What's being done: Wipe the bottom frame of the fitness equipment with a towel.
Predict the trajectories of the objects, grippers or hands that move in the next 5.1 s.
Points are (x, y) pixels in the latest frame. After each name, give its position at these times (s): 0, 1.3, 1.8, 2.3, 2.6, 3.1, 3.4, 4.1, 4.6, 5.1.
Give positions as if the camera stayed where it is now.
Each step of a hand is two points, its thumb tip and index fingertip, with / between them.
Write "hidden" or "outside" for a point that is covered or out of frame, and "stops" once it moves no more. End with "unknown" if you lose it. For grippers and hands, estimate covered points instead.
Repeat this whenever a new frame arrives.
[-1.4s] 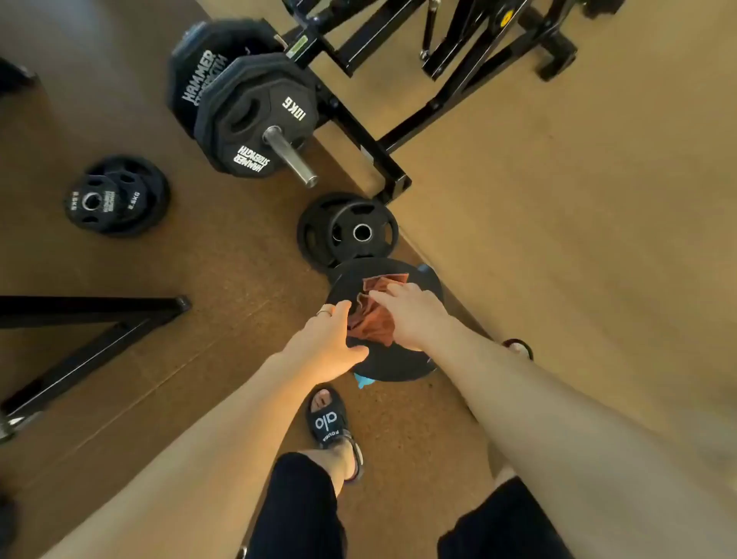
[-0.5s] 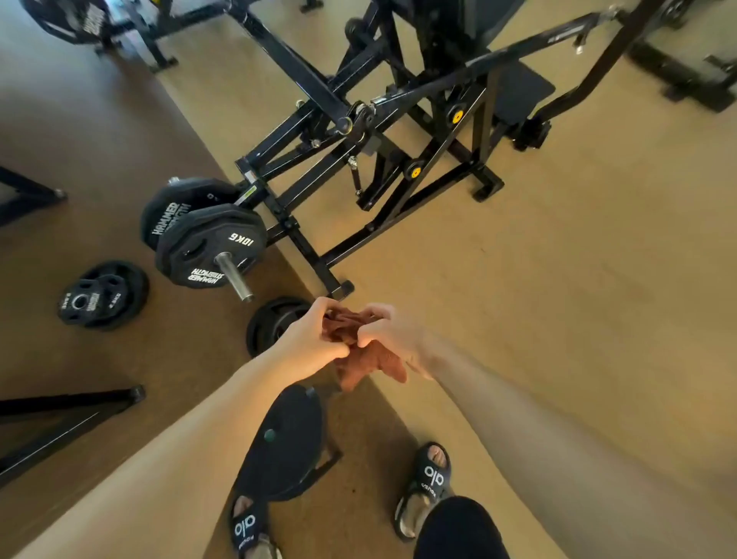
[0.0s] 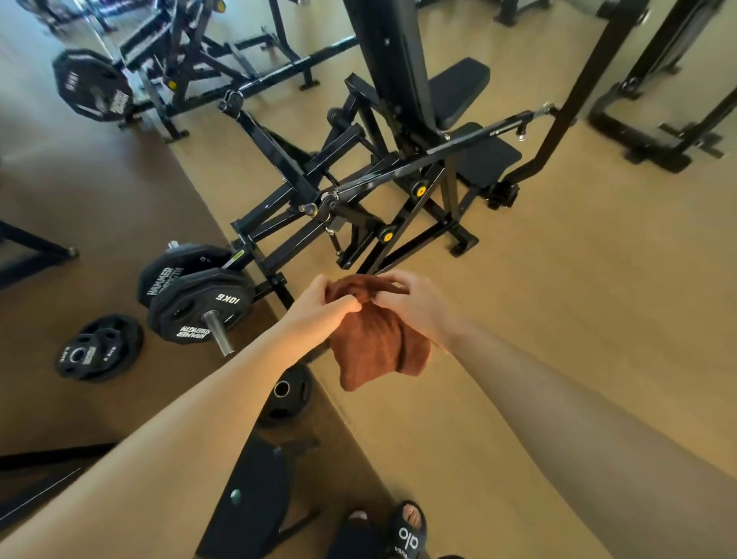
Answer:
reddish-brown towel: (374, 332) (340, 177) (362, 189) (397, 170) (368, 182) (368, 178) (370, 190) (389, 179) (444, 150) (427, 163)
left hand: (359, 302)/(349, 292) (328, 177)/(318, 173) (327, 190)/(330, 197) (328, 186)/(325, 188) (323, 177)/(331, 195) (326, 176)/(333, 190) (326, 175)/(332, 191) (325, 178)/(331, 195) (371, 154)/(368, 170) (387, 162)/(381, 172)
right hand: (370, 290)/(366, 281) (353, 159)/(349, 158) (336, 185)/(341, 194) (376, 164)/(384, 180) (347, 178)/(356, 193) (341, 179)/(347, 191) (352, 207)/(347, 195) (372, 197)/(367, 185) (431, 169)/(428, 158) (420, 178)/(411, 165)

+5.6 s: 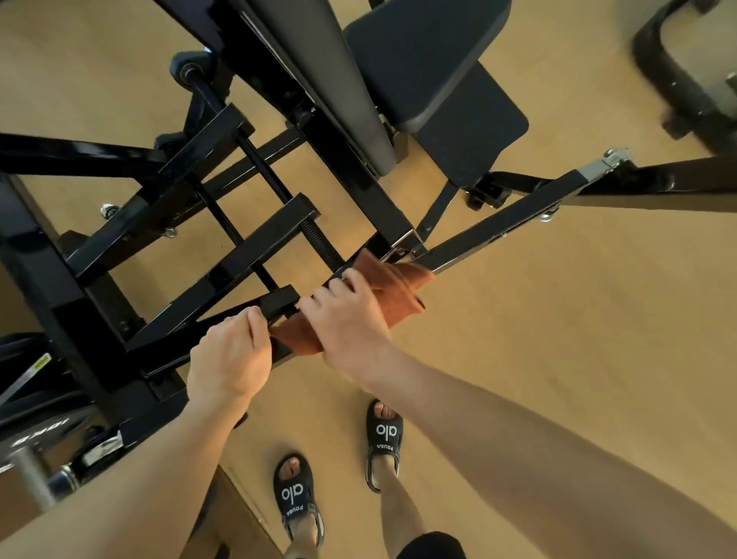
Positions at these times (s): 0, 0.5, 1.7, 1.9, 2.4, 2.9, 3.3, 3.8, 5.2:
reddish-brown towel: (366, 300) (438, 256) (477, 228) (559, 187) (504, 214) (440, 250) (486, 236) (363, 280) (359, 225)
left hand: (255, 315)/(256, 337) (252, 306)/(260, 345) (382, 251)/(378, 273) (383, 246)/(382, 277) (383, 248)/(382, 274) (372, 252)/(373, 270) (314, 274)/(312, 305) (297, 275)/(304, 298) (292, 279)/(299, 299)
right hand: (323, 345)/(312, 309) (390, 302)/(383, 261) (462, 261)/(446, 237) (529, 222)/(527, 186) (475, 255)/(459, 228) (396, 296)/(386, 260) (433, 274)/(426, 240) (344, 297)/(342, 286) (368, 255)/(344, 235)

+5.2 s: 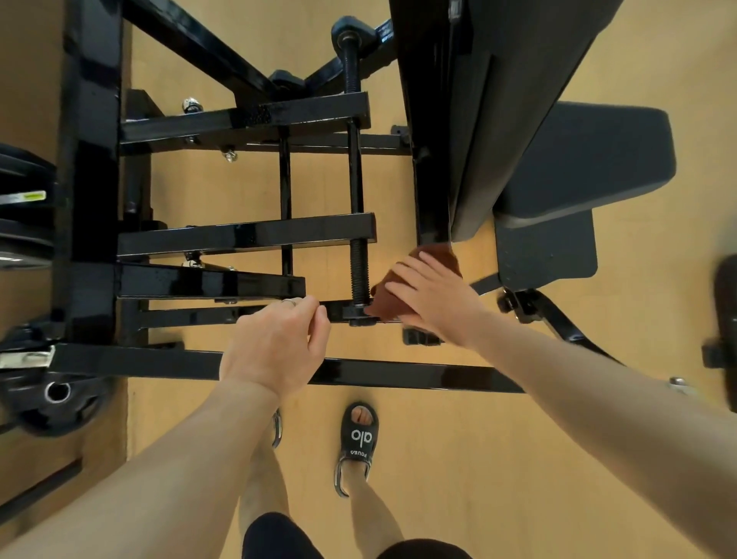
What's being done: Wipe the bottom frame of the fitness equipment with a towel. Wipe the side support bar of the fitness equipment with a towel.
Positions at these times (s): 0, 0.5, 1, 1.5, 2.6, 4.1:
reddish-brown towel: (409, 284) (408, 278) (396, 204) (398, 234) (407, 300) hidden
right hand: (399, 316)/(389, 282) (399, 306)/(393, 280) (390, 228)/(391, 208) (396, 242)/(390, 219) (414, 330)/(392, 312) unknown

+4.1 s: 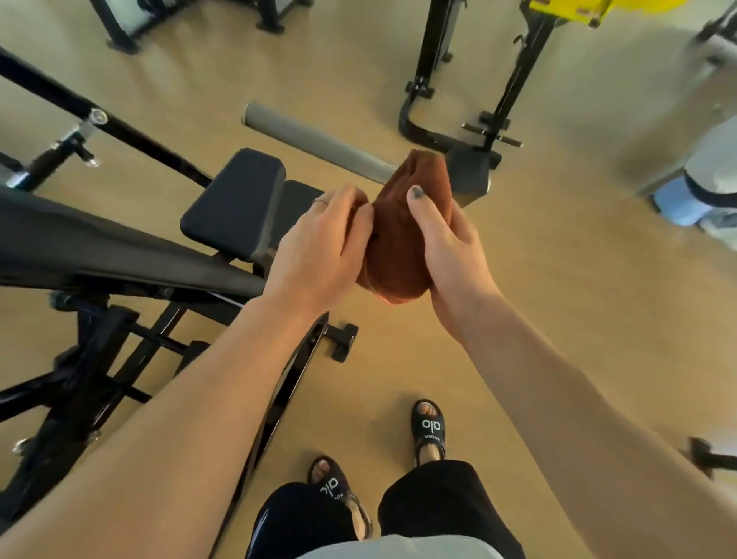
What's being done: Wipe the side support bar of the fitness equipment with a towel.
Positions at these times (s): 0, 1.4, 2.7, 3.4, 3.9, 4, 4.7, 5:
reddish-brown towel: (403, 231) (467, 196) (426, 211) (435, 205) (418, 219) (430, 211) (458, 195) (420, 222)
left hand: (368, 202)/(368, 209) (461, 101)/(437, 113) (422, 113)/(426, 138) (415, 119)/(424, 143) (408, 129)/(421, 149) (410, 128)/(423, 148) (413, 122)/(427, 145) (414, 121)/(423, 149)
right hand: (412, 186)/(411, 196) (434, 146)/(412, 145) (406, 189)/(394, 200) (406, 184)/(402, 199) (392, 199)/(390, 215) (408, 183)/(395, 202) (425, 165)/(410, 177) (390, 202)/(391, 210)

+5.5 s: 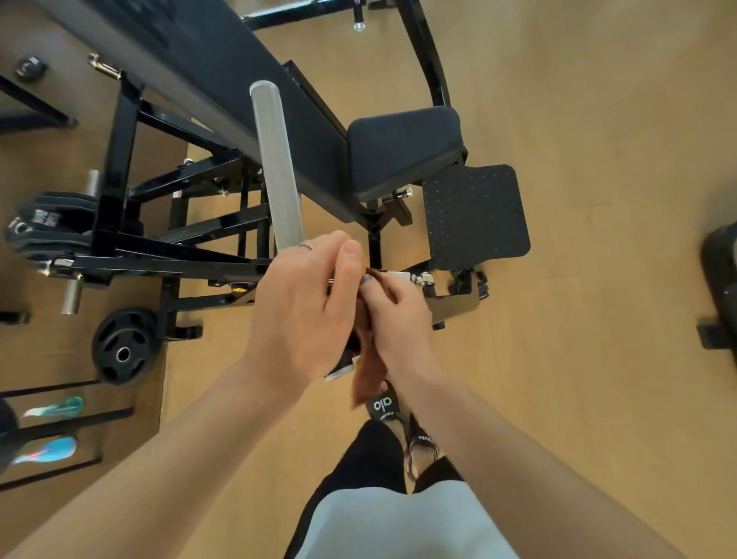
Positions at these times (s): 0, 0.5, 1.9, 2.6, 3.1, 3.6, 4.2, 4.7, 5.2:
reddish-brown towel: (367, 343) (410, 284) (452, 308) (472, 306) (465, 304) (461, 312) (459, 304) (465, 299) (470, 295)
left hand: (345, 236)/(357, 273) (387, 342)/(380, 305) (459, 300)/(428, 298) (453, 294)/(450, 298) stops
right hand: (366, 274)/(354, 283) (397, 295)/(392, 284) (460, 290)/(449, 288) (473, 288)/(465, 287) (465, 287)/(455, 285) (461, 287)/(452, 290) (460, 285)/(456, 283) unknown

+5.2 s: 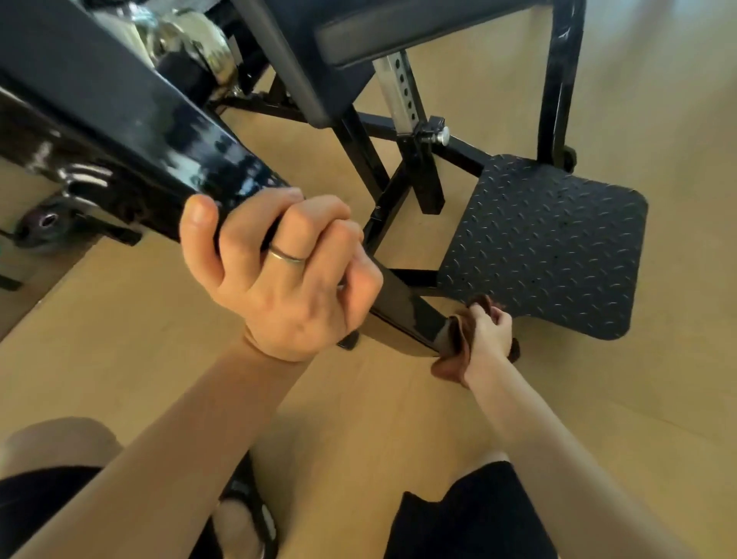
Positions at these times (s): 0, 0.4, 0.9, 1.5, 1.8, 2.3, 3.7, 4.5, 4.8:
reddish-brown towel: (463, 341) (386, 321) (312, 363) (390, 377) (317, 346) (309, 309) (366, 277) (332, 286) (304, 302)
left hand: (346, 235)/(344, 218) (347, 228)/(337, 205) (337, 275)/(348, 239) (258, 317)/(270, 287) (272, 304)/(283, 274) (271, 287)/(263, 256) (306, 242)/(289, 240) (308, 243)/(292, 238) (303, 262)/(302, 248)
right hand: (475, 309)/(489, 309) (416, 297)/(431, 295) (372, 283)/(368, 260) (410, 369)/(426, 361) (332, 325)/(343, 320) (305, 287)/(317, 279) (359, 264)/(364, 259) (331, 285)/(336, 275) (302, 307)/(305, 293)

